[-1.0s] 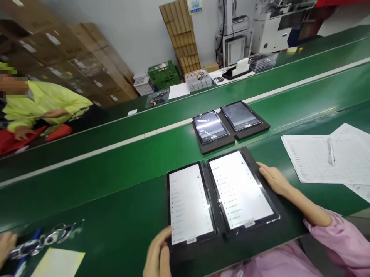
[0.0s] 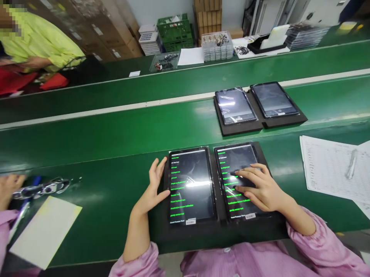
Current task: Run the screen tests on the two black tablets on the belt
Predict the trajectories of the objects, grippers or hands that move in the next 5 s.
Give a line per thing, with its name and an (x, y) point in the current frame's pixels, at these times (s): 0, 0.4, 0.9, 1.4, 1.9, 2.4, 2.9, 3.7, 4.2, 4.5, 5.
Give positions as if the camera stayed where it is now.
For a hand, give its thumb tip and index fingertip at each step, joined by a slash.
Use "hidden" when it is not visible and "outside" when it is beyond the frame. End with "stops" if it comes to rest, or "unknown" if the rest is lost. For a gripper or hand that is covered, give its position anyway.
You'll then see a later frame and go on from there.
left hand: (171, 187)/(158, 160) (168, 188)/(157, 160) (173, 178)/(162, 159) (174, 165)/(167, 149) (206, 169)/(205, 168) (200, 161)/(197, 164) (199, 143)/(202, 143) (210, 151)/(210, 143) (212, 157)/(214, 148) (198, 148)/(201, 138) (198, 163)/(204, 141)
right hand: (247, 192)/(236, 190) (257, 191)/(242, 185) (251, 187)/(239, 178) (262, 152)/(244, 151) (254, 147)/(241, 153) (262, 143)/(246, 149) (258, 143)/(244, 146) (254, 143)/(250, 143) (269, 136)/(252, 140) (259, 144)/(245, 145) (243, 158)/(248, 138)

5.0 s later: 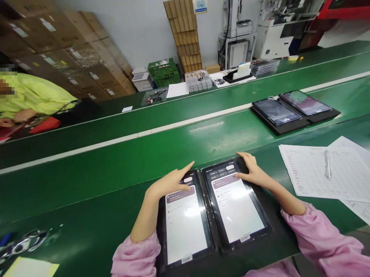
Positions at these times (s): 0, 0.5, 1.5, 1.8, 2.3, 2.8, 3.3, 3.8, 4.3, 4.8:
left hand: (191, 187)/(194, 163) (183, 176)/(192, 160) (187, 211)/(200, 168) (187, 205)/(199, 181) (188, 203)/(201, 187) (189, 204)/(200, 183) (188, 202)/(200, 182) (191, 202)/(202, 176) (190, 204)/(202, 172) (189, 191)/(196, 167)
right hand: (233, 174)/(235, 154) (241, 166)/(238, 155) (241, 187)/(237, 159) (244, 176)/(246, 166) (243, 177)/(245, 175) (244, 178)/(243, 168) (243, 177)/(242, 167) (243, 166)/(240, 164) stops

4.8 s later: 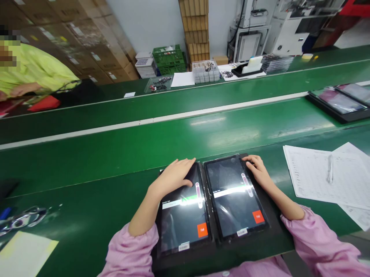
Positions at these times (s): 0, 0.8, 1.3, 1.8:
left hand: (189, 183)/(197, 160) (188, 162)/(195, 159) (190, 163)/(194, 158) (198, 168)/(199, 163)

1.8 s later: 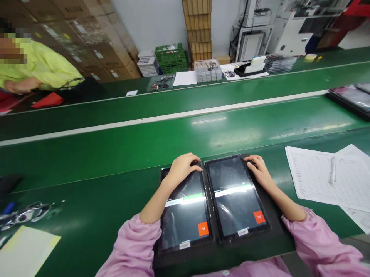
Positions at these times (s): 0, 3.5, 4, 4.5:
left hand: (199, 167)/(200, 163) (195, 162)/(198, 157) (152, 174)/(163, 160) (162, 150)/(163, 147)

